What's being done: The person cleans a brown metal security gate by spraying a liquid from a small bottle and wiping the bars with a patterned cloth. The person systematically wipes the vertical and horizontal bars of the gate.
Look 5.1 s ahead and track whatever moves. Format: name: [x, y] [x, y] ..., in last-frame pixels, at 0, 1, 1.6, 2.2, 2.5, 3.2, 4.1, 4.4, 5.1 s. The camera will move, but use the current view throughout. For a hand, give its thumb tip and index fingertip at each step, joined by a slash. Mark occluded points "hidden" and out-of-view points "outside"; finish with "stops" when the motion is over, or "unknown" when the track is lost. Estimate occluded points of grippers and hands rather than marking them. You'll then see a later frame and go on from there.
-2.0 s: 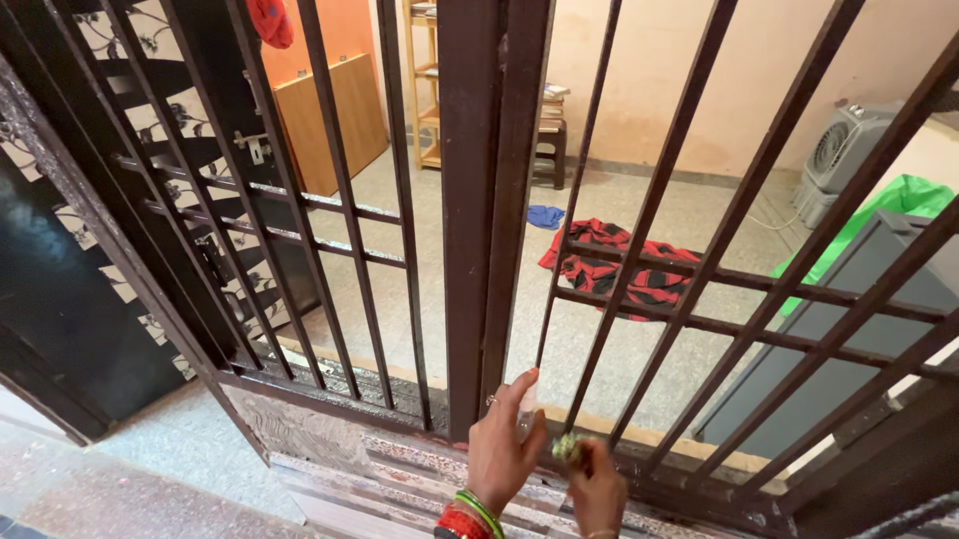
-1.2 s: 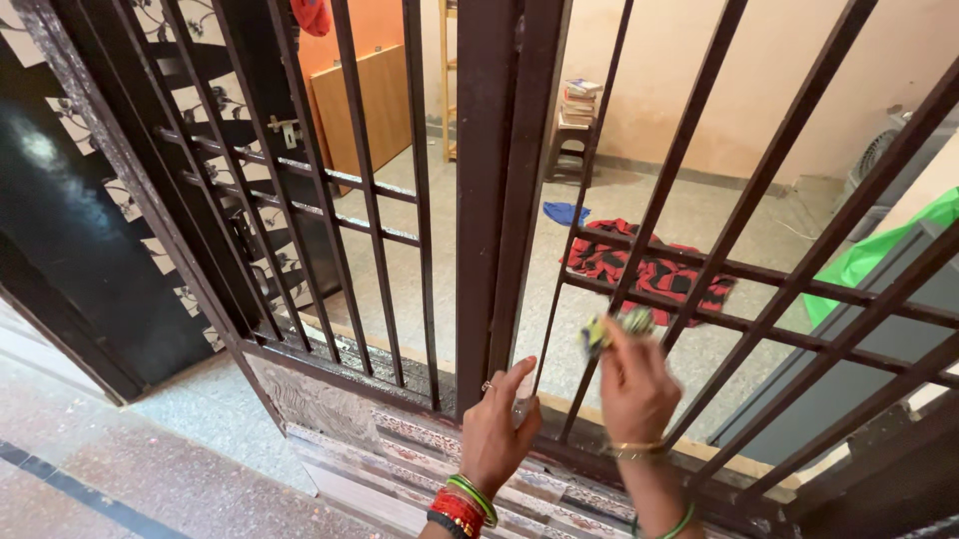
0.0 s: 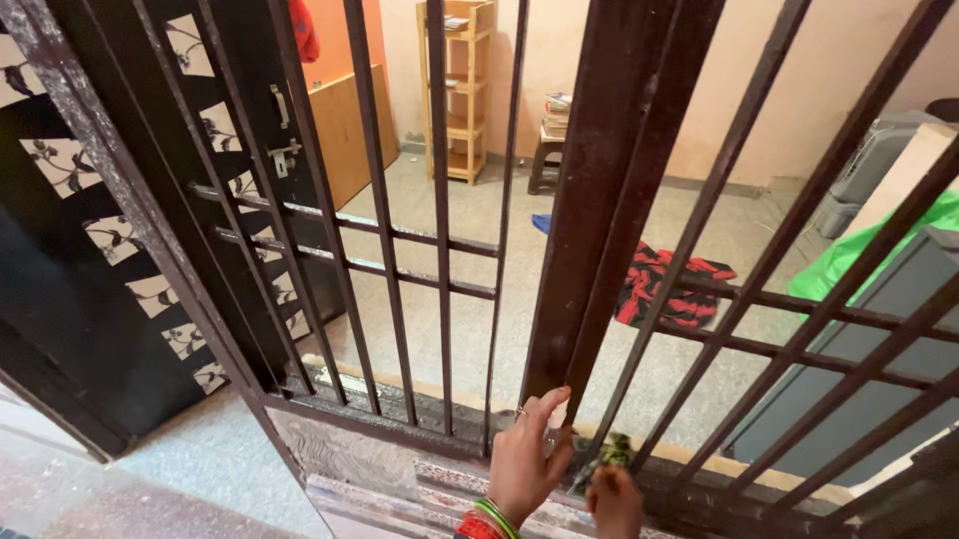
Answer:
small clear spray bottle: [551, 436] [526, 421] [499, 432] [504, 433] [522, 426] [503, 418] [466, 432] [459, 434] [458, 419]
green patterned cloth: [610, 454] [627, 332] [621, 376] [587, 414] [593, 427] [546, 465] [522, 406] [503, 386] [521, 337]
left hand: [569, 432]/[561, 386] [542, 420]/[536, 377] [514, 435]/[511, 391] [516, 433]/[513, 391] [537, 425]/[531, 384] [520, 412]/[511, 370] [485, 425]/[471, 385] [477, 430]/[464, 389] [475, 418]/[468, 378]
right hand: [605, 449]/[595, 461] [619, 364]/[630, 338] [648, 390]/[647, 387] [584, 416]/[579, 415] [569, 446]/[561, 455] [556, 475]/[552, 457] [551, 396]/[558, 408] [521, 410]/[516, 400] [534, 378]/[527, 354]

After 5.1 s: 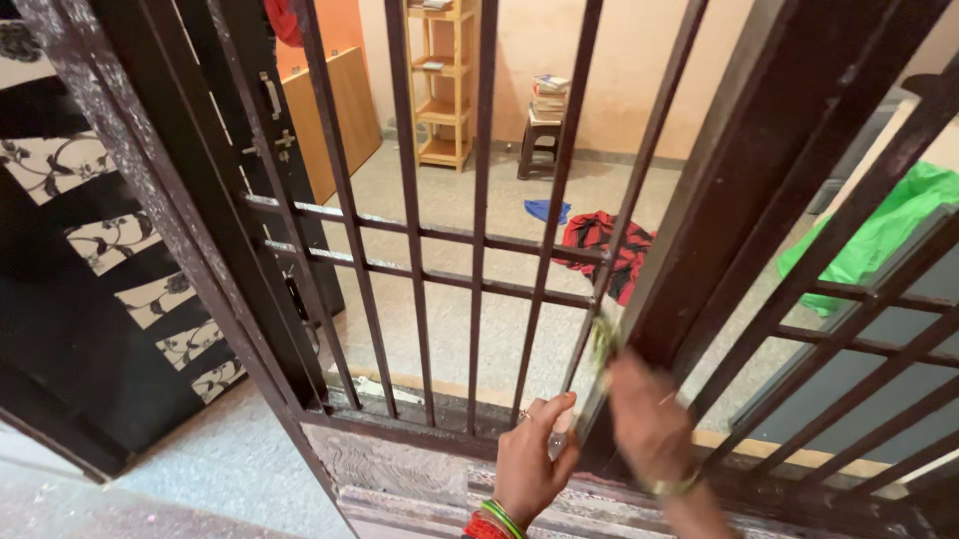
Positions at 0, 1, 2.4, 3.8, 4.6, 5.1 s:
small clear spray bottle: [559, 439] [485, 406] [518, 413] [514, 416] [511, 411] [485, 420]
green patterned cloth: [605, 343] [585, 397] [571, 431] [553, 426] [579, 361] [530, 428]
left hand: [574, 435]/[568, 394] [503, 405]/[496, 363] [537, 408]/[528, 370] [530, 409]/[517, 373] [526, 408]/[515, 367] [502, 416]/[490, 376]
right hand: [621, 385]/[617, 361] [599, 398]/[592, 384] [566, 449]/[558, 423] [547, 439]/[546, 426] [566, 391]/[576, 371] [548, 454]/[532, 429]

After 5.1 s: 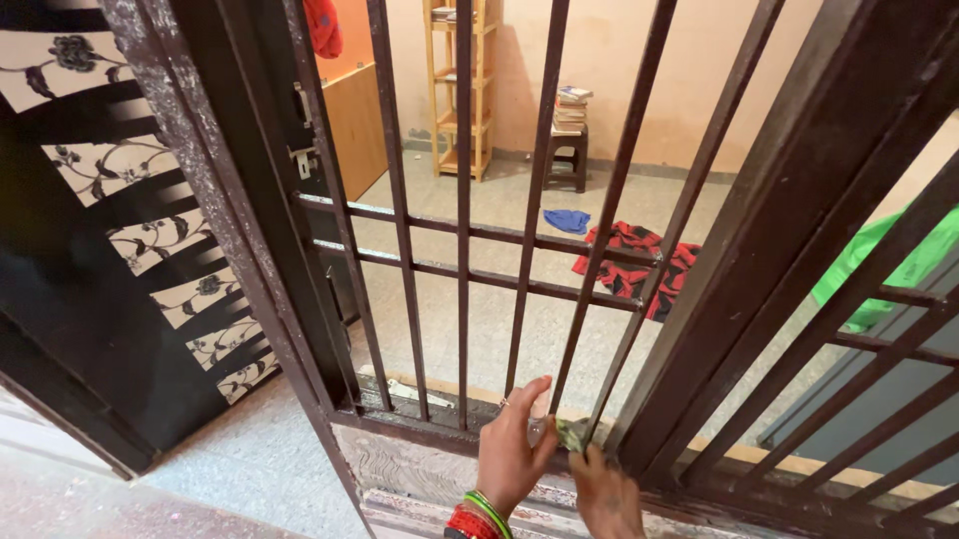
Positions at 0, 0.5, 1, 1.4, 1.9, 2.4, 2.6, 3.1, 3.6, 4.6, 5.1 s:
small clear spray bottle: [536, 424] [552, 429] [535, 433] [509, 433] [484, 413] [479, 407] [485, 410] [498, 401] [483, 397] [435, 388] [436, 387]
green patterned cloth: [572, 436] [612, 351] [606, 303] [572, 439] [572, 355] [579, 339] [571, 362] [591, 331] [568, 351] [510, 416] [535, 334]
left hand: [553, 421]/[543, 379] [566, 424]/[557, 381] [550, 428]/[538, 388] [525, 430]/[515, 386] [500, 407]/[491, 369] [496, 404]/[487, 363] [502, 408]/[492, 367] [514, 399]/[505, 354] [502, 398]/[490, 356] [463, 402]/[436, 336] [448, 404]/[434, 341]
right hand: [591, 463]/[575, 437] [607, 401]/[598, 376] [623, 352]/[632, 324] [557, 465]/[572, 440] [564, 383]/[574, 361] [575, 370]/[589, 349] [562, 389]/[572, 380] [579, 366]/[579, 334] [556, 385]/[564, 358] [504, 435]/[500, 404] [519, 368]/[513, 339]

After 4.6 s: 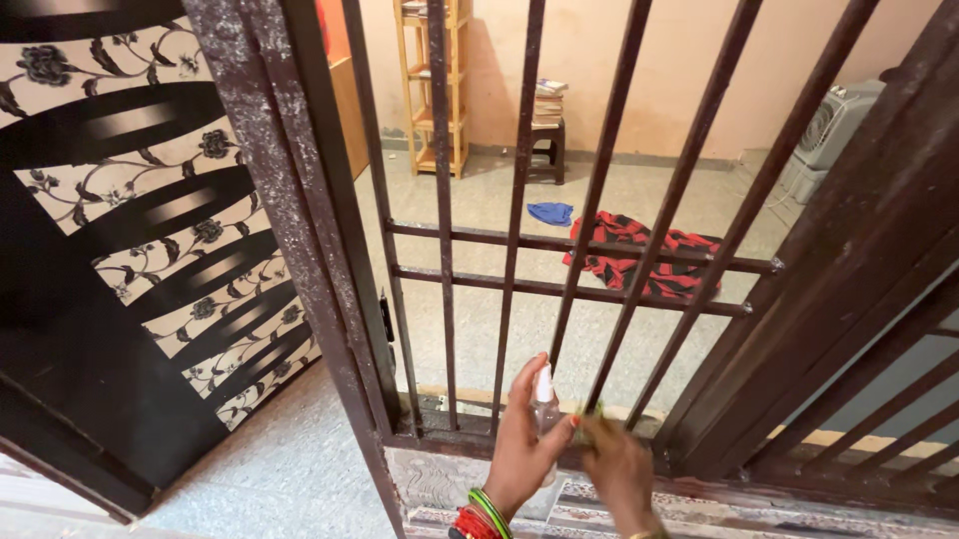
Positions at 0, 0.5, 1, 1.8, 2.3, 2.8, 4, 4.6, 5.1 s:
small clear spray bottle: [544, 406] [540, 405] [547, 395] [547, 408] [520, 432] [494, 424] [481, 413] [447, 394] [449, 401]
green patterned cloth: [589, 424] [625, 340] [627, 340] [590, 407] [557, 442] [554, 413] [530, 364] [506, 369] [530, 322]
left hand: [573, 418]/[540, 352] [554, 420]/[533, 357] [557, 409]/[542, 349] [564, 410]/[547, 362] [537, 436]/[519, 382] [513, 424]/[489, 374] [494, 415]/[484, 364] [468, 394]/[449, 347] [466, 398]/[456, 358]
right hand: [584, 443]/[577, 412] [609, 376]/[605, 348] [610, 370]/[619, 343] [587, 420]/[571, 390] [541, 453]/[543, 415] [532, 413]/[539, 404] [542, 390]/[547, 357] [506, 381]/[517, 363] [546, 348]/[536, 326]

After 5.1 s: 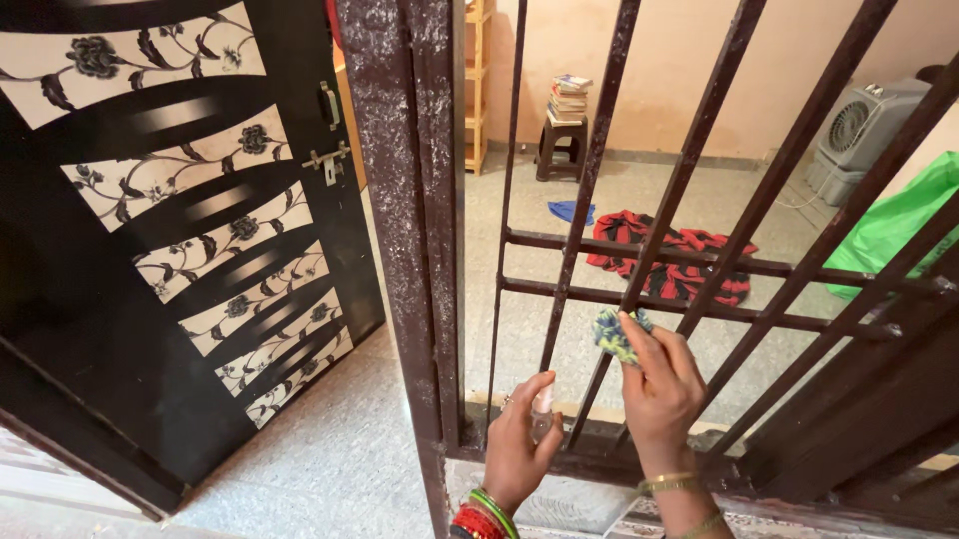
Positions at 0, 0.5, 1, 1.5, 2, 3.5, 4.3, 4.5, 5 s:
small clear spray bottle: [541, 416] [511, 413] [496, 418] [506, 414] [511, 420] [529, 311] [563, 303] [578, 319] [548, 334]
green patterned cloth: [617, 332] [561, 392] [553, 395] [539, 451] [522, 367] [578, 285] [583, 289] [612, 289] [607, 325]
left hand: [557, 414]/[547, 371] [530, 410]/[511, 368] [515, 417]/[496, 375] [525, 410]/[506, 369] [530, 416]/[507, 375] [544, 338]/[550, 249] [573, 325]/[574, 251] [588, 344]/[594, 269] [567, 348]/[562, 279]
right hand: [634, 360]/[628, 338] [566, 409]/[575, 374] [559, 406]/[568, 388] [552, 446]/[552, 436] [547, 405]/[537, 374] [547, 314]/[541, 296] [601, 299]/[585, 282] [601, 315]/[594, 294] [631, 346]/[610, 321]

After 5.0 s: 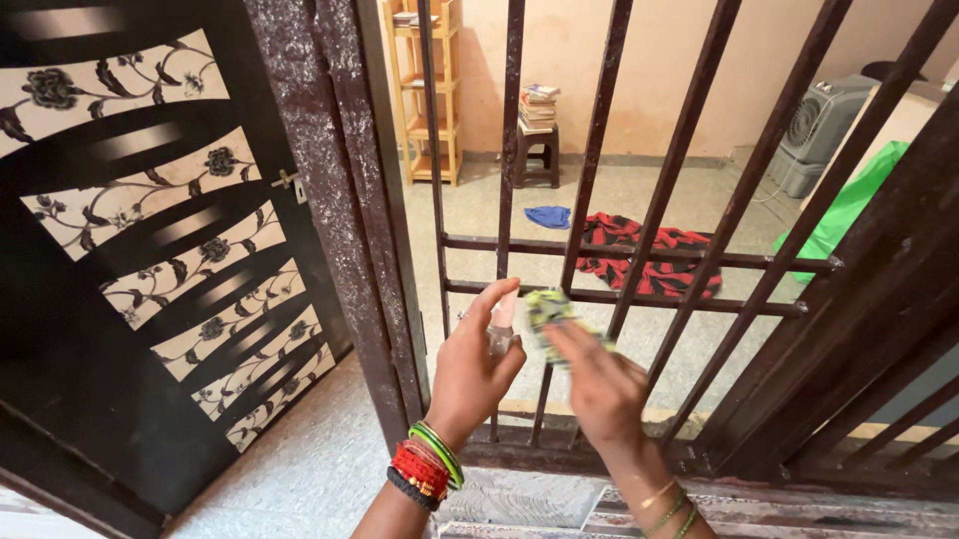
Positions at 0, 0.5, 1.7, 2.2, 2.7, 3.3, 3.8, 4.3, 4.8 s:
small clear spray bottle: [501, 329] [536, 327] [614, 326] [636, 330] [677, 337] [690, 331] [769, 335] [764, 328] [761, 321]
green patterned cloth: [554, 319] [559, 275] [639, 278] [619, 279] [682, 290] [686, 309] [749, 287] [741, 288] [845, 265]
left hand: [519, 342]/[510, 277] [550, 349]/[548, 281] [628, 347]/[626, 278] [650, 342]/[649, 278] [684, 359]/[691, 286] [702, 354]/[696, 283] [778, 360]/[781, 291] [777, 346]/[768, 278] [777, 345]/[769, 267]
right hand: [579, 337]/[556, 315] [581, 289]/[570, 278] [647, 293]/[638, 278] [643, 307]/[631, 292] [714, 302]/[690, 284] [691, 312]/[677, 294] [774, 303]/[755, 272] [766, 310]/[745, 289] [834, 309]/[842, 262]

